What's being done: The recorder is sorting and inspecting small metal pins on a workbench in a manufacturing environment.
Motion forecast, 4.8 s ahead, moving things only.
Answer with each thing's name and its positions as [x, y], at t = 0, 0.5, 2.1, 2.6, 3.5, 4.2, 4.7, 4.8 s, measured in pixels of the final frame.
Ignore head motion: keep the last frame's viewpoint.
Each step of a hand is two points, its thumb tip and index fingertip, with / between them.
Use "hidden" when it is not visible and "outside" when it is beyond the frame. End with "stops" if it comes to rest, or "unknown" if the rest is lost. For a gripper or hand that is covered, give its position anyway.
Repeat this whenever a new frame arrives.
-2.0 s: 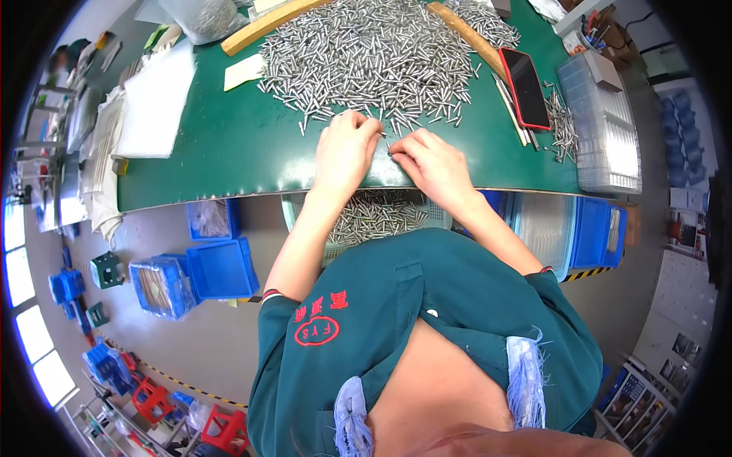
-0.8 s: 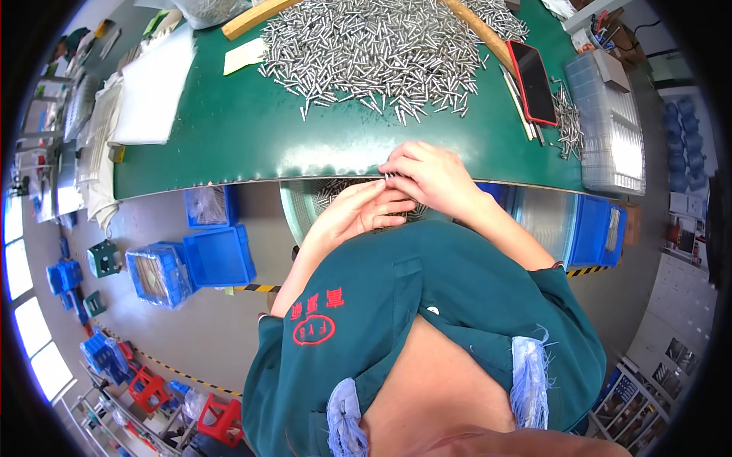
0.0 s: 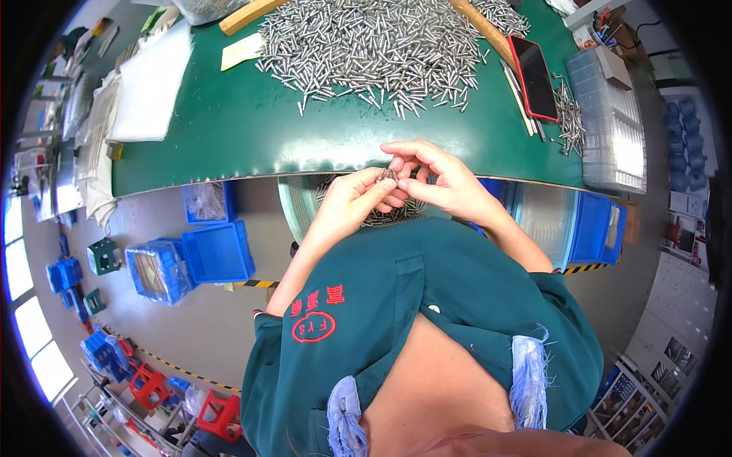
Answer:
bunch of small metal pins: hidden hidden [385, 131] [383, 139] [379, 148] [394, 150] [394, 155] [392, 168]
left hand: [389, 179]/[399, 183] [392, 182]/[399, 182] [384, 139]/[378, 115] [377, 150]/[372, 130] [372, 157]/[367, 143] [379, 163]/[375, 153] [376, 185]/[385, 182] [377, 176]/[396, 179]
right hand: [404, 184]/[385, 149] [394, 176]/[383, 160] [412, 131]/[410, 119] [404, 149]/[400, 140] [392, 157]/[389, 141] [402, 163]/[397, 135] [393, 165]/[394, 150] [394, 176]/[393, 162]

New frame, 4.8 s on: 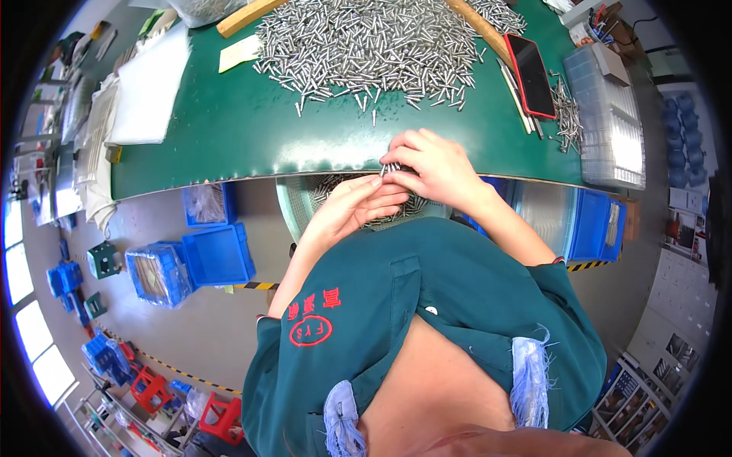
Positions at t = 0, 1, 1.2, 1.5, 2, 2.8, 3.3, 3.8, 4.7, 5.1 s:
bunch of small metal pins: [390, 168] [384, 173] [383, 170] [381, 170] [381, 168] [379, 163] [373, 160] [356, 167] [372, 169] [393, 163]
left hand: [376, 176]/[394, 179] [389, 175]/[397, 168] [386, 172]/[395, 168] [386, 173]/[394, 172] [385, 170]/[391, 172] [382, 167]/[386, 162] [378, 163]/[383, 152] [368, 166]/[376, 159] [383, 174]/[392, 175] [388, 192]/[395, 183]
right hand: [393, 175]/[392, 162] [403, 177]/[387, 154] [406, 178]/[388, 156] [401, 177]/[386, 161] [401, 173]/[385, 159] [394, 167]/[383, 149] [396, 149]/[390, 145] outside [387, 167]/[375, 162] [393, 150]/[384, 159]

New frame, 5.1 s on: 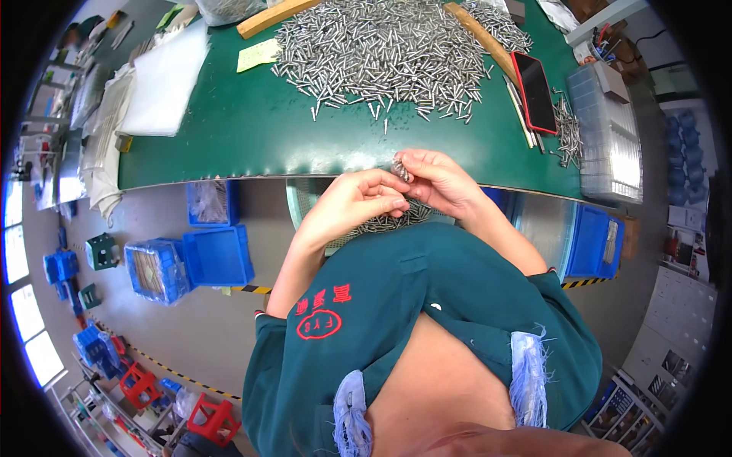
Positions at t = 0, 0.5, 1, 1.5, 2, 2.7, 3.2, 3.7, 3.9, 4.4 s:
bunch of small metal pins: hidden hidden [398, 133] [386, 129] [398, 152] [402, 155] [405, 156] [405, 156] [399, 158] [404, 183]
left hand: [396, 198]/[402, 190] [355, 142]/[358, 135] [380, 133]/[382, 127] [370, 127]/[360, 118] [379, 158]/[376, 149] [383, 186]/[391, 186] [381, 175]/[381, 166] [388, 167]/[389, 156] [381, 176]/[382, 167] [391, 180]/[407, 186]
right hand: [402, 158]/[393, 166] [397, 154]/[390, 141] [413, 142]/[411, 129] [403, 149]/[402, 136] [398, 162]/[396, 142] [397, 167]/[400, 149] [419, 170]/[419, 153] [407, 168]/[406, 149] [397, 166]/[397, 149] [407, 187]/[401, 176]

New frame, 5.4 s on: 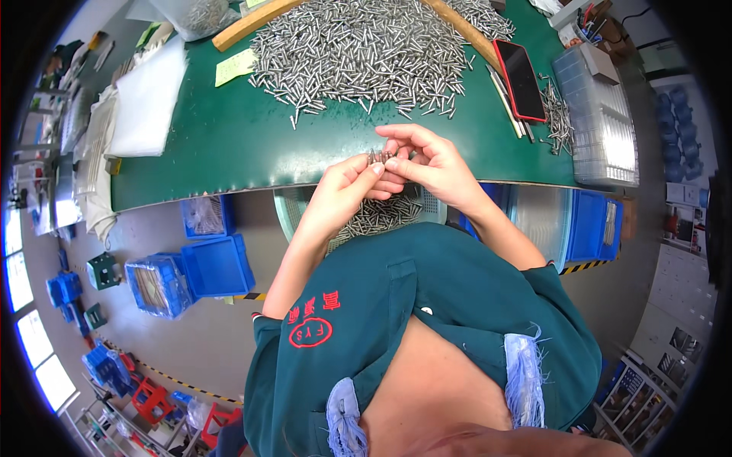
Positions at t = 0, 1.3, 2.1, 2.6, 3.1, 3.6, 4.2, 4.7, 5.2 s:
bunch of small metal pins: [380, 158] [368, 148] [359, 142] [362, 142] [364, 154] [363, 160] [384, 153] hidden hidden
few small metal pins: hidden hidden hidden hidden hidden hidden [342, 160] [338, 161] [362, 171]
left hand: [378, 163]/[392, 166] [369, 152]/[379, 147] [359, 144]/[369, 142] [363, 145]/[371, 145] [364, 158]/[372, 149] [365, 164]/[371, 155] [355, 164]/[363, 152] [348, 166]/[360, 161] [368, 180]/[379, 184]
right hand: [391, 163]/[377, 133] [386, 151]/[375, 117] [431, 52]/[427, 32] [400, 76]/[391, 58] [378, 155]/[369, 142] [378, 160]/[368, 149] [388, 141]/[374, 144] [378, 183]/[373, 189] [377, 148]/[377, 149]

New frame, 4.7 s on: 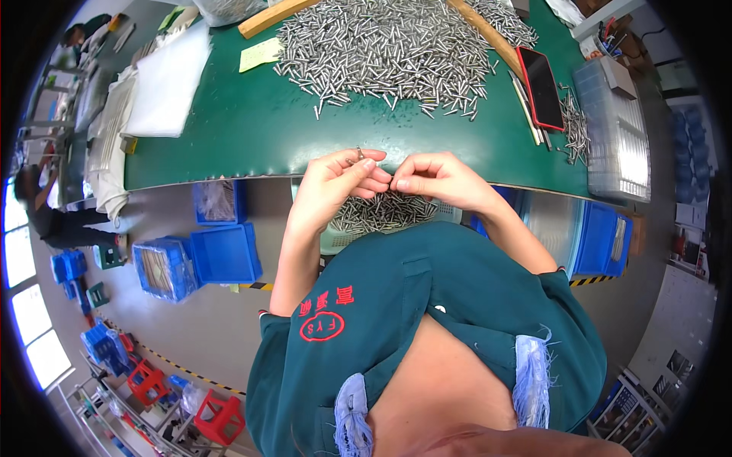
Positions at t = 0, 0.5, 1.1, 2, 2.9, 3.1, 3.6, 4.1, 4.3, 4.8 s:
few small metal pins: [359, 154] [382, 166] [388, 161] [400, 172] hidden hidden hidden hidden hidden hidden
left hand: [370, 160]/[381, 156] [388, 175]/[399, 181] [393, 170]/[401, 177] [354, 154]/[366, 170] [363, 128]/[371, 108] [335, 107]/[328, 105] [329, 96]/[320, 99] [301, 107]/[292, 99] [348, 109]/[331, 93] [367, 121]/[366, 106]
right hand: [398, 179]/[393, 185] [400, 144]/[399, 145] [406, 149]/[400, 141] [401, 161]/[392, 168] [420, 134]/[415, 125] [420, 133]/[415, 125] [417, 135]/[412, 127] [413, 142]/[411, 134] [414, 138]/[410, 125] [409, 141]/[411, 124]

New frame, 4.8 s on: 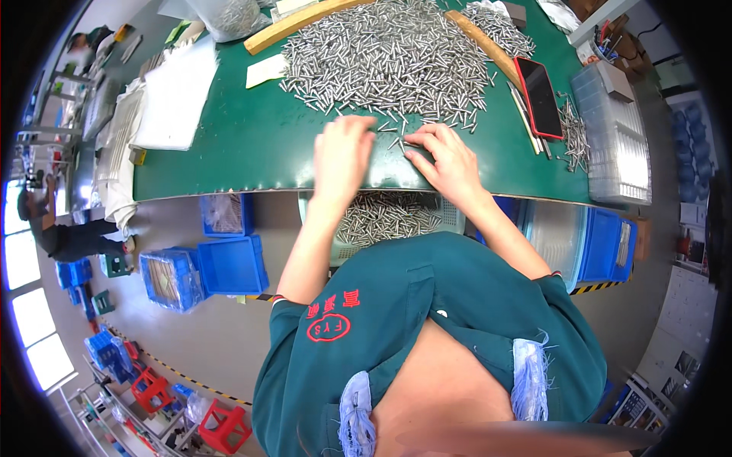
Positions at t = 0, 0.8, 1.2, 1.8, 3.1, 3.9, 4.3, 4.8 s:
bunch of small metal pins: [396, 136] [399, 139] [410, 149] [416, 155] [418, 160] [415, 159] [415, 150] [416, 160]
left hand: [369, 137]/[368, 121] [376, 147]/[377, 130] [398, 163]/[400, 153] [403, 147]/[410, 130] [407, 158]/[409, 151] [401, 138]/[404, 126] [397, 147]/[394, 141] [400, 163]/[398, 156]
right hand: [411, 155]/[412, 138] [418, 157]/[411, 139] [425, 163]/[413, 135] [427, 152]/[423, 139] [443, 128]/[444, 121] [435, 163]/[429, 145] [428, 172]/[428, 164] [419, 168]/[423, 158]

